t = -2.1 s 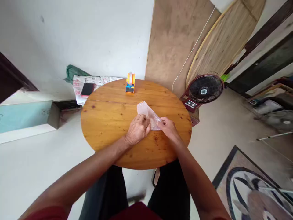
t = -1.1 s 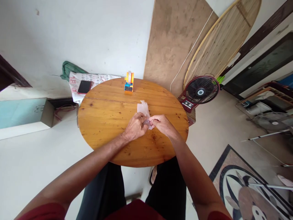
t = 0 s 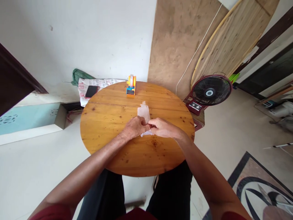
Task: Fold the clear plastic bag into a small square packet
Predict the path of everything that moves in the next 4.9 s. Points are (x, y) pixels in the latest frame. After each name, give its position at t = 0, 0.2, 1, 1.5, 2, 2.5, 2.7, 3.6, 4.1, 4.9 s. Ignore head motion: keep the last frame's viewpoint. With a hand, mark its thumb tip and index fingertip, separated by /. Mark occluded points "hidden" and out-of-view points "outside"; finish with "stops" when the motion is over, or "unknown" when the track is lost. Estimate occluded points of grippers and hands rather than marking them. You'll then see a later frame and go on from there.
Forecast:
left hand: (150, 126)/(144, 128) (150, 127)/(144, 129) (146, 128)/(144, 127) (147, 128)/(147, 124) (146, 127)/(147, 121) (146, 128)/(146, 123) (147, 128)/(146, 123) (147, 128)/(147, 125) (146, 127)/(148, 123) (145, 126)/(139, 120)
right hand: (153, 130)/(153, 133) (155, 127)/(154, 132) (152, 116)/(151, 117) (151, 120)/(150, 121) (149, 119)/(147, 123) (152, 113)/(151, 111) (150, 113)/(150, 111) (143, 114)/(147, 115) (146, 113)/(144, 111) (147, 117)/(145, 114)

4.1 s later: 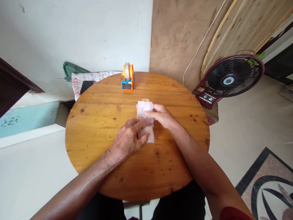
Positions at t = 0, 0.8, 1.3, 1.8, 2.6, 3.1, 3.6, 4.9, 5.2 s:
clear plastic bag: (146, 120) (145, 124) (143, 128) (143, 136) (145, 144) (142, 138) (142, 141) (144, 121) (144, 122)
left hand: (146, 133)/(148, 126) (144, 131)/(136, 123) (145, 132)/(139, 126) (144, 134)/(140, 125) (140, 146)/(146, 136) (134, 144)/(136, 140) (134, 141)/(148, 127) (146, 122)/(150, 116) (146, 124)/(152, 116)
right hand: (144, 114)/(143, 111) (145, 121)/(143, 117) (145, 130)/(149, 128) (149, 138)/(143, 138) (147, 144)/(144, 141) (154, 146)/(142, 138) (154, 145)/(142, 137) (146, 124)/(145, 114) (146, 126)/(146, 112)

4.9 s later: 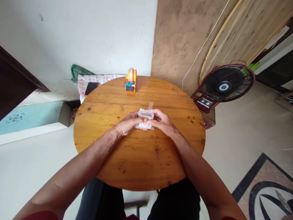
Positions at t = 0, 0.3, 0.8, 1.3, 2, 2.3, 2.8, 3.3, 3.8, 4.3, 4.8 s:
clear plastic bag: (146, 119) (145, 120) (147, 121) (150, 125) (147, 124) (146, 124) (146, 124) (141, 123) (143, 118) (145, 119) (143, 122)
left hand: (148, 120)/(151, 116) (148, 121)/(153, 115) (151, 124)/(154, 116) (155, 130)/(156, 119) (153, 126)/(153, 119) (152, 123)/(151, 118) (149, 116)/(151, 117) (145, 111)/(147, 115) (143, 109)/(147, 110) (144, 109)/(148, 110) (143, 109)/(145, 115)
right hand: (148, 121)/(147, 113) (148, 123)/(148, 111) (154, 117)/(153, 109) (157, 114)/(155, 115) (153, 119)/(150, 120) (152, 119)/(148, 121) (152, 120)/(147, 120) (146, 123)/(143, 116) (152, 123)/(148, 114) (146, 125)/(151, 106) (148, 126)/(147, 110)

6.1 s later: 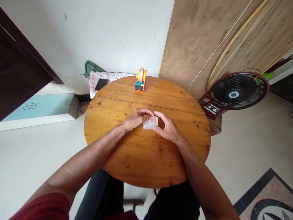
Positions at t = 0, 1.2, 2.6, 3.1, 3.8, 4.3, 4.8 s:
left hand: (153, 118)/(154, 117) (158, 124)/(159, 114) (156, 123)/(158, 120) (156, 123)/(159, 122) (155, 123)/(158, 122) (156, 124)/(158, 122) (152, 123)/(157, 119)
right hand: (156, 126)/(154, 113) (160, 116)/(158, 118) (157, 122)/(154, 123) (157, 122)/(155, 124) (158, 124)/(156, 125) (161, 118)/(157, 122) (162, 120)/(159, 119)

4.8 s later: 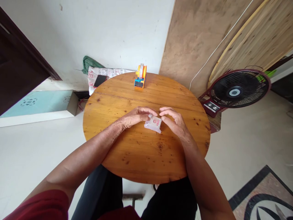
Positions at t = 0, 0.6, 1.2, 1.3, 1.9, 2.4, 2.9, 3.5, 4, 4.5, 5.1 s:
left hand: (151, 120)/(157, 116) (154, 119)/(156, 119) (153, 120)/(155, 119) (153, 120)/(155, 119) (156, 122)/(155, 120) (156, 123)/(155, 120) (156, 123)/(155, 121) (155, 123)/(154, 121) (154, 122)/(154, 116) (155, 121)/(153, 119) (152, 114)/(150, 112)
right hand: (161, 117)/(159, 116) (159, 120)/(157, 120) (156, 120)/(156, 120) (156, 119)/(155, 120) (158, 119)/(156, 122) (158, 118)/(157, 122) (158, 120)/(156, 122) (160, 121)/(158, 119) (157, 129)/(156, 110) (155, 127)/(151, 113) (166, 113)/(162, 108)

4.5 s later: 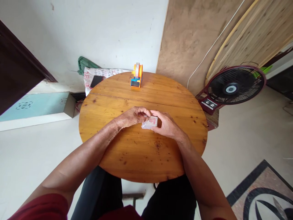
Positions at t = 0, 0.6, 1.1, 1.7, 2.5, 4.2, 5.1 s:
left hand: (152, 120)/(150, 118) (149, 114)/(147, 112) (152, 116)/(148, 115) (150, 118)/(149, 115) (143, 111)/(144, 109) unknown
right hand: (152, 127)/(149, 113) (162, 112)/(159, 107) (157, 130)/(154, 111) (154, 128)/(151, 112) (163, 108)/(160, 109) (163, 107)/(162, 108) (160, 110)/(158, 111)

